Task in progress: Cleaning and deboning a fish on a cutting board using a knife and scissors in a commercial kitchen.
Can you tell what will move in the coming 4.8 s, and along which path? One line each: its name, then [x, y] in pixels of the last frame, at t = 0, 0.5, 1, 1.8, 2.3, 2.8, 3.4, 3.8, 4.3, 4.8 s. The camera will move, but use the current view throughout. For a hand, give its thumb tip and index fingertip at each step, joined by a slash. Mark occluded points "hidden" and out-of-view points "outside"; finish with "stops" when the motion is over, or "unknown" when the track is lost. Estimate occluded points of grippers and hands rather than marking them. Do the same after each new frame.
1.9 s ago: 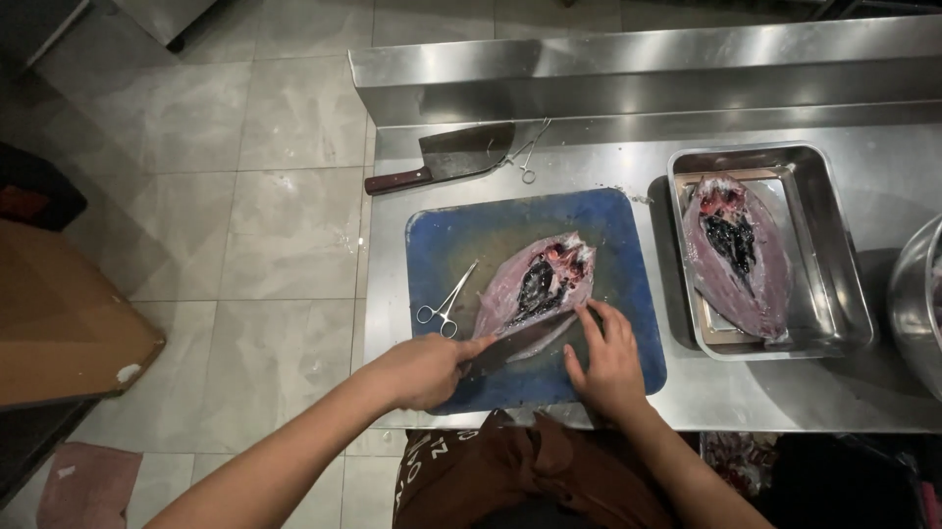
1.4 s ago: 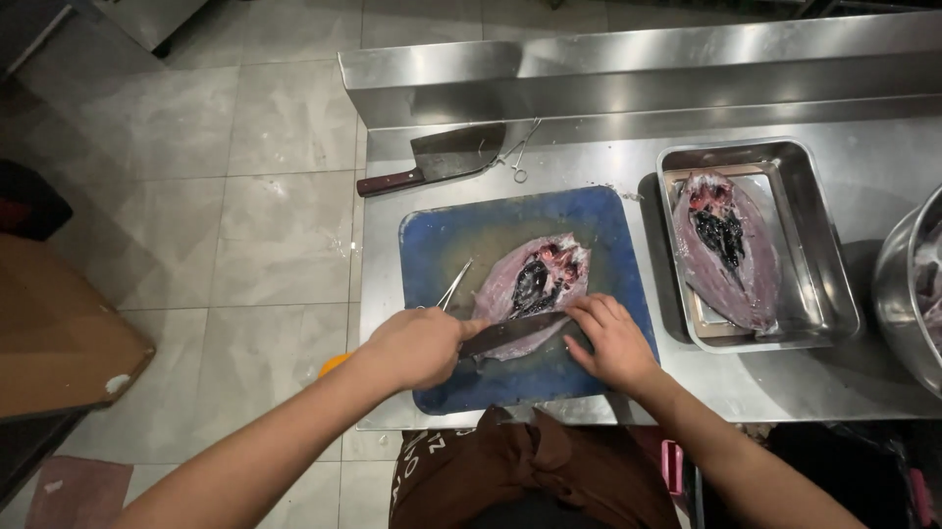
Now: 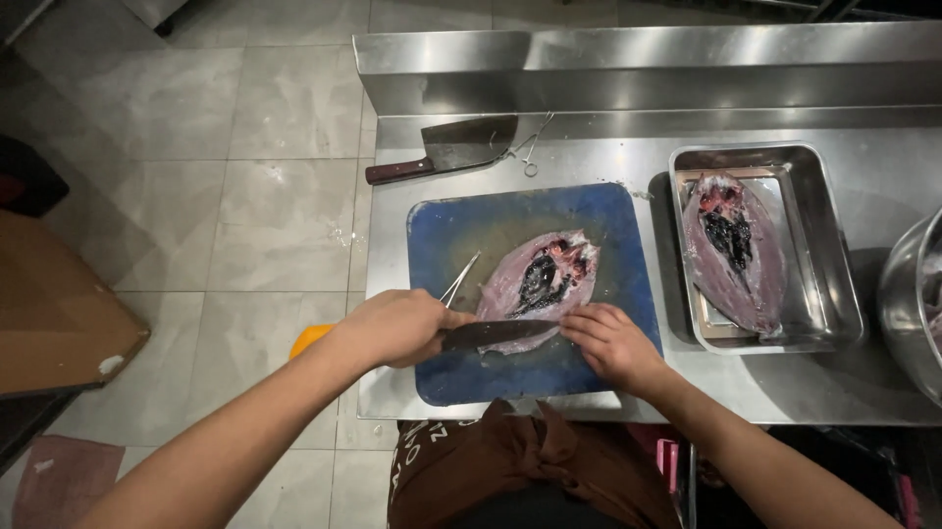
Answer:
orange-handled knife: [456, 338] [447, 339] [429, 338] [402, 332] [394, 300] [407, 291] [389, 258] [418, 256] [439, 295] [402, 270]
butterflied fish: [537, 288] [539, 288] [536, 290] [537, 289] [525, 291] [525, 295] [556, 290] [522, 266] [523, 263] [516, 269]
left hand: [431, 346]/[462, 324] [419, 343]/[454, 325] [408, 345]/[449, 328] [372, 336]/[404, 326] [369, 313]/[383, 289] [379, 315]/[394, 292] [372, 277]/[378, 263] [396, 280]/[402, 270] [408, 305]/[442, 278] [377, 284]/[393, 246]
right hand: [578, 341]/[560, 332] [572, 347]/[556, 338] [577, 359]/[554, 338] [562, 342]/[559, 315] [527, 317]/[526, 269] [523, 267]/[520, 250] [546, 276]/[540, 257] [516, 333]/[505, 336] [558, 312]/[553, 279] [518, 263]/[537, 221]

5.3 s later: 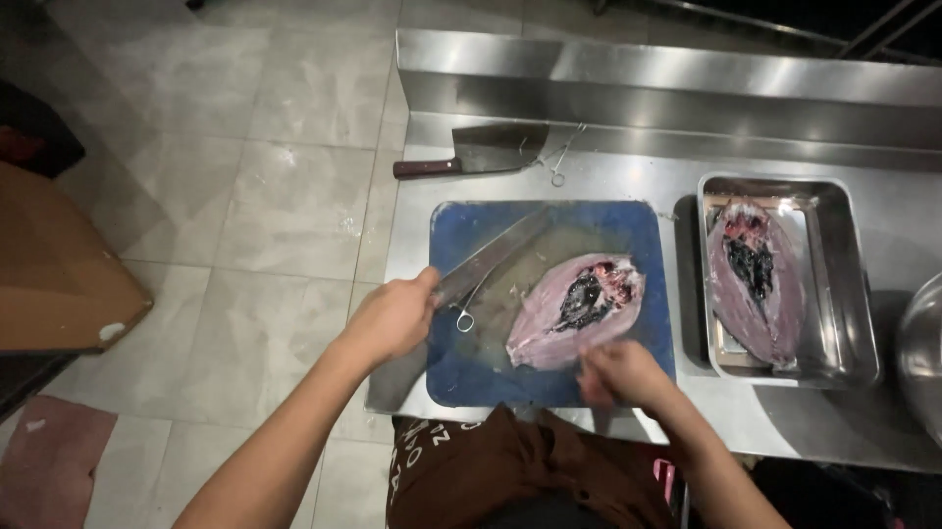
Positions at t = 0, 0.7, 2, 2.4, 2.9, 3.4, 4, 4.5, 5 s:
orange-handled knife: [449, 287] [504, 276] [486, 302] [468, 326] [470, 359] [459, 377] [429, 304] [481, 229] [482, 231]
steel scissor-style forceps: [469, 301] [469, 301] [469, 301] [469, 301] [469, 301] [469, 301] [469, 301] [469, 301] [509, 294]
left hand: [430, 302]/[432, 291] [468, 282]/[505, 271] [457, 315]/[463, 316] [434, 342]/[457, 320] [424, 389]/[454, 354] [404, 421]/[437, 378] [412, 327]/[418, 301] [474, 253]/[466, 229] [467, 325]/[458, 311]
right hand: [577, 360]/[583, 380] [576, 296]/[584, 260] [572, 309]/[556, 283] [561, 313]/[547, 290] [529, 328]/[525, 301] [524, 335]/[530, 324] [559, 301]/[558, 293] [588, 299]/[587, 270] [581, 304]/[575, 277]

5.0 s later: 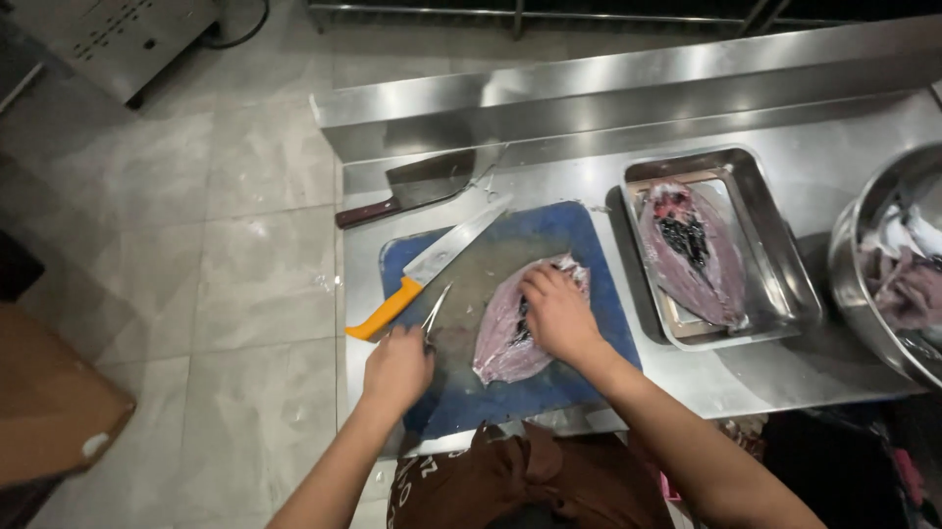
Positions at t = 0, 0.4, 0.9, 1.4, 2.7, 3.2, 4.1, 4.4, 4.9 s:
steel scissor-style forceps: [431, 319] [435, 316] [435, 322] [433, 334] [446, 322] [496, 330] [468, 323] [473, 321] [477, 326]
left hand: [429, 357]/[418, 345] [443, 350]/[423, 331] [433, 354]/[425, 329] [435, 365]/[430, 345] [447, 341]/[448, 327] [501, 352]/[505, 331] [471, 363]/[462, 349] [470, 357]/[464, 347] [477, 357]/[481, 350]
right hand: [531, 312]/[521, 288] [528, 316]/[522, 288] [507, 326]/[524, 280] [507, 366]/[502, 343] [463, 298]/[465, 303] [509, 304]/[512, 319] [495, 353]/[502, 320] [501, 351]/[500, 327] [502, 350]/[500, 329]

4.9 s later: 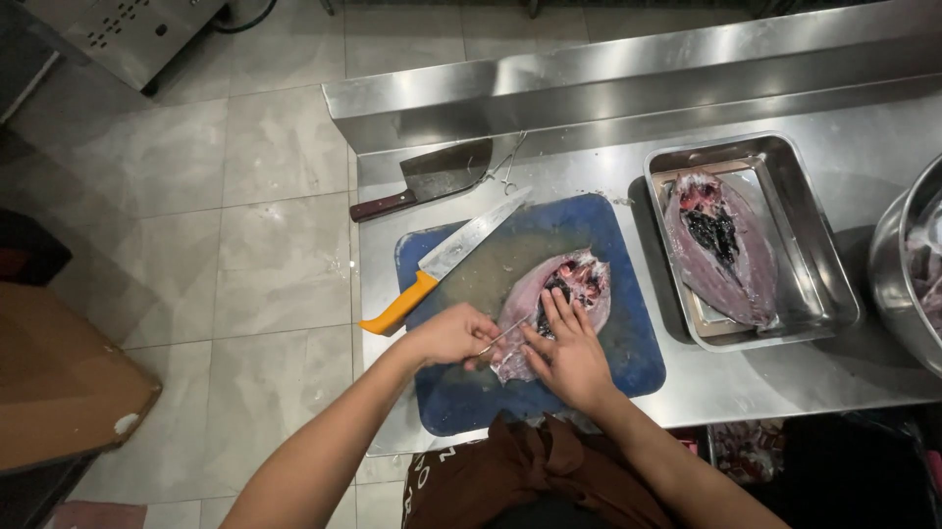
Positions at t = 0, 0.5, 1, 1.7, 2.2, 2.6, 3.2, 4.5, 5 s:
steel scissor-style forceps: [500, 336] [501, 336] [500, 339] [499, 332] [513, 314] [502, 315] [514, 318] [526, 299] [536, 267]
left hand: [496, 358]/[500, 351] [491, 360]/[487, 355] [495, 357]/[503, 350] [497, 340]/[501, 337] [508, 336]/[497, 331] [509, 326]/[507, 322] [512, 336]/[501, 336] [533, 309]/[524, 315] [536, 279]/[538, 284]

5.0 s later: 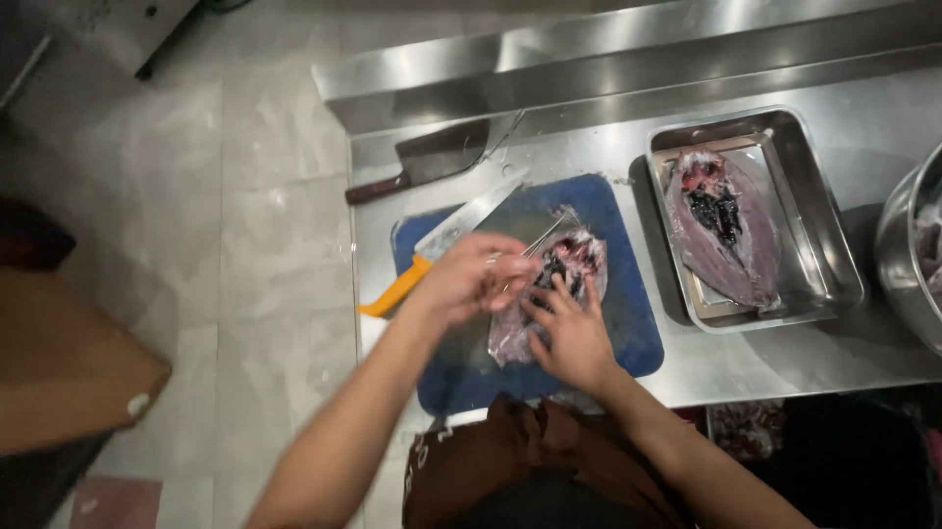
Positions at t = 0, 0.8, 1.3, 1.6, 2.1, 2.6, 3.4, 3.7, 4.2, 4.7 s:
steel scissor-style forceps: [530, 250] [522, 289] [519, 279] [516, 282] [538, 268] [532, 265] [531, 262] [549, 204] [556, 283] [481, 274]
left hand: [530, 262]/[531, 267] [512, 297]/[511, 303] [519, 279]/[523, 280] [513, 306]/[503, 300] [546, 287]/[540, 290] [526, 287]/[518, 283] [537, 255]/[540, 270] [538, 196]/[552, 209] [553, 321]/[558, 302] [454, 262]/[486, 279]
right hand: [532, 333]/[524, 305] [532, 336]/[527, 312] [534, 335]/[524, 306] [533, 337]/[526, 305] [532, 335]/[526, 304] [534, 334]/[527, 303] [533, 337]/[526, 304] [534, 334]/[527, 303] [605, 268]/[596, 256] [551, 330]/[551, 314]

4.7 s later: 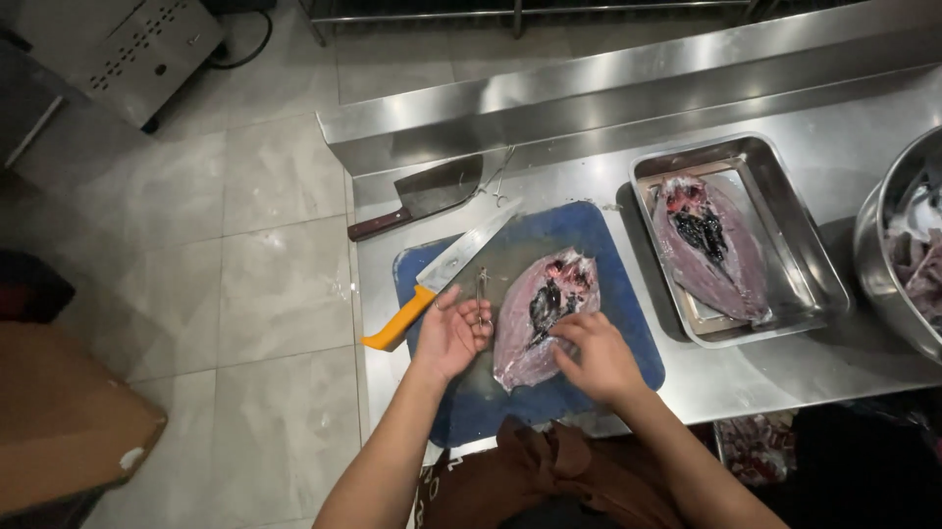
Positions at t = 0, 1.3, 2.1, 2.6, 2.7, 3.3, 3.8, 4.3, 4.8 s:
steel scissor-style forceps: [481, 298] [470, 326] [483, 347] [483, 344] [486, 347] [496, 339] [490, 327] [460, 341] [460, 367]
left hand: [456, 288]/[487, 304] [475, 361]/[465, 342] [495, 376]/[484, 360] [478, 374]/[475, 356] [481, 381]/[476, 370] [497, 365]/[481, 353] [500, 331]/[495, 335] [458, 375]/[461, 363] [463, 396]/[463, 389]
right hand: [552, 350]/[551, 335] [528, 323]/[531, 288] [532, 322]/[529, 284] [531, 319]/[528, 290] [532, 321]/[528, 292] [534, 336]/[518, 310] [533, 334]/[525, 312] [524, 328]/[513, 312] [527, 343]/[514, 333]

